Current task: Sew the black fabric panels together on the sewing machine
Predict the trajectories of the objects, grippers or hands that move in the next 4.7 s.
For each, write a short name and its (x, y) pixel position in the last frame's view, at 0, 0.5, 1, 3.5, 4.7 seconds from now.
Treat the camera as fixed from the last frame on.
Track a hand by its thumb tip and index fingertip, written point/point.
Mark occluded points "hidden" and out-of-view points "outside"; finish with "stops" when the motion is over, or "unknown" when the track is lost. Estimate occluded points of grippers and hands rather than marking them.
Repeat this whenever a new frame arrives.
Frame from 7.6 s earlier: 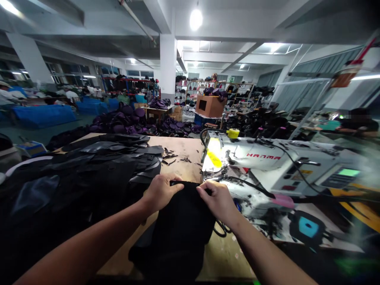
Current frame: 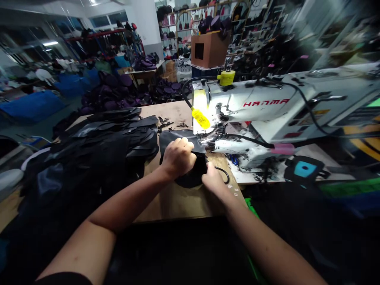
black glossy fabric panel assembly: (183, 157) (184, 159) (180, 147) (171, 137) (174, 146)
left hand: (192, 151)/(191, 152) (199, 174)/(198, 173) (200, 155)/(198, 155) (199, 151)/(195, 154) (201, 152)/(198, 152)

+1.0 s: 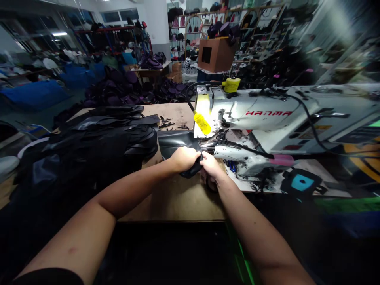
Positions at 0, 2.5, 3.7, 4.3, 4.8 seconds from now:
black glossy fabric panel assembly: (178, 149) (170, 138) (172, 147) stops
left hand: (198, 158)/(195, 158) (196, 155)/(193, 157) (199, 156)/(195, 155) (198, 149)/(195, 149) (194, 152)/(192, 152)
right hand: (201, 165)/(196, 158) (197, 157)/(197, 159) unknown

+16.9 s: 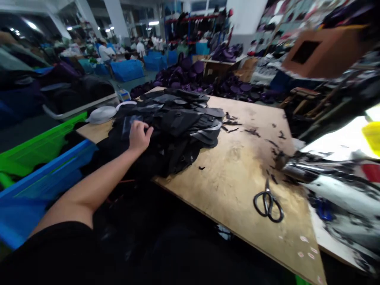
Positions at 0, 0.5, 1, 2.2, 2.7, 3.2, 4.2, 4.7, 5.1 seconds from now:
black fabric loop with red trim: hidden (123, 240) (215, 207) (200, 164) (201, 196) (229, 194) hidden hidden (246, 223)
plain black rounded fabric panel: hidden hidden hidden hidden hidden hidden outside (253, 237) (254, 182)
left hand: (153, 134)/(151, 134) (133, 222)/(133, 223) (196, 187)/(201, 177) (194, 154)/(191, 157) unknown

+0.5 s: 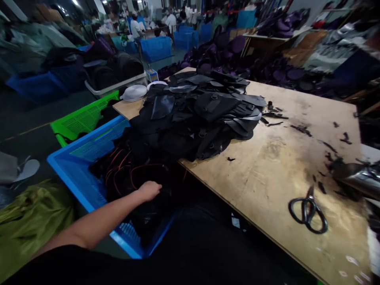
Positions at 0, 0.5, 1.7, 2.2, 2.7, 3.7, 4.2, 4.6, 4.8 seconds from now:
black fabric loop with red trim: (151, 202) (270, 195) (242, 150) (231, 183) (273, 186) hidden hidden (302, 220) (298, 223)
plain black rounded fabric panel: hidden hidden hidden hidden hidden outside (299, 235) (320, 180) (319, 190)
left hand: (160, 190)/(159, 191) (261, 168)/(264, 160) (239, 138)/(232, 141) unknown

